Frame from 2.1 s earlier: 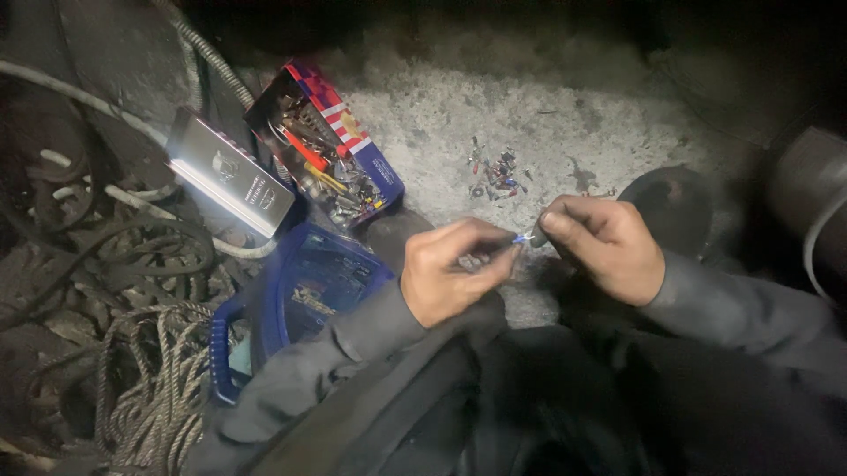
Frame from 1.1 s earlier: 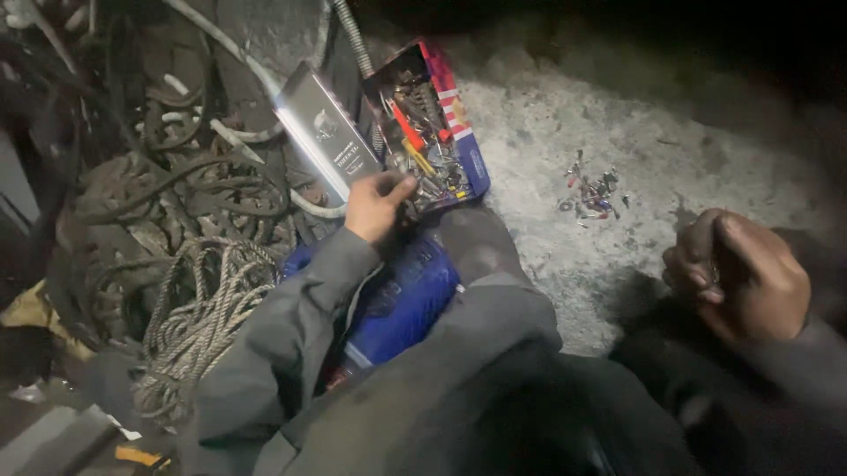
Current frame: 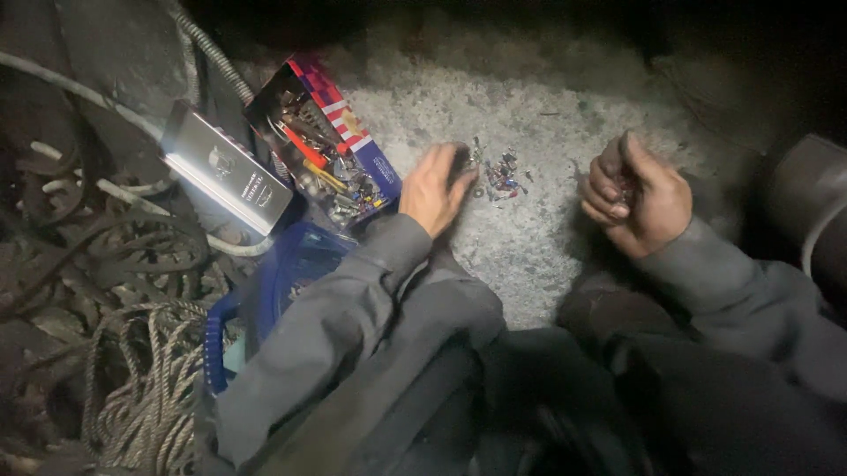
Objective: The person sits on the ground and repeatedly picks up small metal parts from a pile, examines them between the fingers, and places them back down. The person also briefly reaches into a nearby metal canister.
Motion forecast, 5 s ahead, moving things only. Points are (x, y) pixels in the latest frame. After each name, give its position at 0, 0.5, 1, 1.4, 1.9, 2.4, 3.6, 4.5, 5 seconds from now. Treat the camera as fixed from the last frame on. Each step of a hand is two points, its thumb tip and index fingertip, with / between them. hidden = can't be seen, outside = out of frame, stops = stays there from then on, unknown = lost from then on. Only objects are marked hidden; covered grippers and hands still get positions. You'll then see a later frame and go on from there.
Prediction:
red insulated crimp terminal: hidden hidden hidden (536, 226) (543, 240) (544, 243) hidden hidden hidden
handful of small metal parts: (625, 193) (623, 196) (611, 206) (601, 215) (600, 223) (600, 228) hidden hidden hidden
left hand: (474, 174)/(463, 149) (481, 184)/(466, 172) (496, 186)/(488, 179) (533, 237)/(523, 222) (541, 251)/(531, 243) (545, 255)/(534, 244) (303, 199)/(299, 192) (478, 172)/(477, 146) (474, 172)/(471, 164)
right hand: (638, 134)/(617, 172) (631, 135)/(609, 175) (595, 160)/(589, 195) (556, 212)/(550, 214) (545, 230)/(545, 225) (547, 229)/(542, 226) (623, 176)/(602, 207) (623, 157)/(613, 194) (616, 158)/(599, 197)

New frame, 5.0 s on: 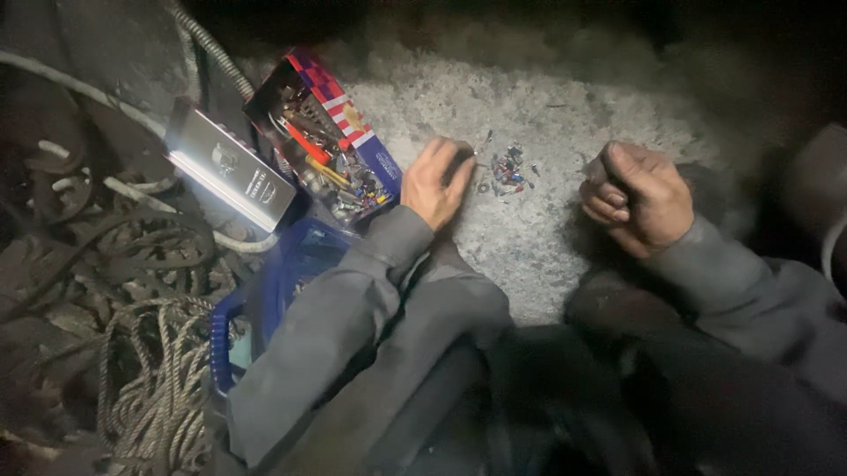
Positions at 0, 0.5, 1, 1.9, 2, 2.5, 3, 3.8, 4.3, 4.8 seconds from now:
small metal terminal with dark sleeve: hidden hidden hidden hidden hidden hidden (548, 199) (560, 208) (556, 209) (563, 213)
left hand: (473, 162)/(470, 154) (322, 189)/(309, 175) (465, 167)/(457, 152) (456, 158)/(437, 153) (464, 147)/(454, 137) (499, 132)/(493, 123) (535, 189)/(534, 182) (552, 217)/(557, 204) (542, 206)/(545, 199) (551, 218)/(550, 203)
right hand: (616, 144)/(599, 185) (612, 146)/(602, 180) (616, 143)/(605, 178) (597, 145)/(606, 179) (610, 135)/(616, 171) (607, 134)/(612, 163) (557, 204)/(562, 193) (562, 210)/(565, 206) stops

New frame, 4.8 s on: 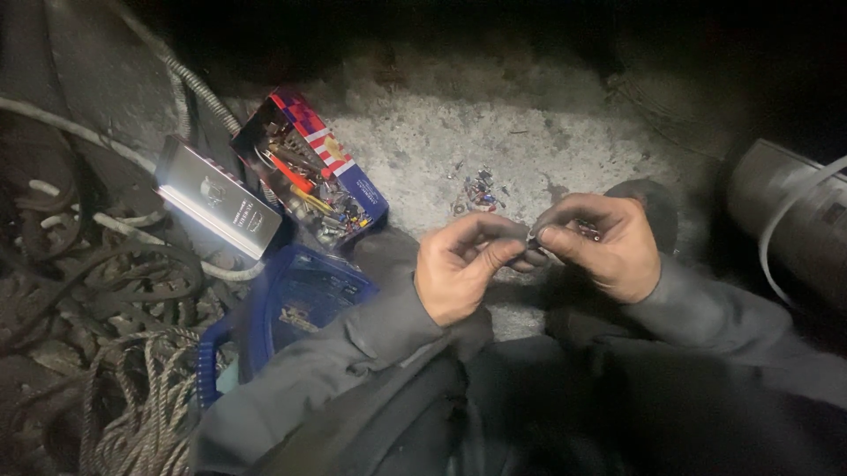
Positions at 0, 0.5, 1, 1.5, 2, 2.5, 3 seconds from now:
small metal terminal with dark sleeve: (532, 238) (533, 242) (534, 248) (536, 256) stops
left hand: (521, 243)/(521, 229) (525, 246)/(524, 237) (533, 258)/(532, 251) (531, 262)/(530, 255) stops
right hand: (531, 231)/(534, 226) (534, 236)/(534, 235) (535, 242)/(536, 241) (532, 250)/(535, 245) stops

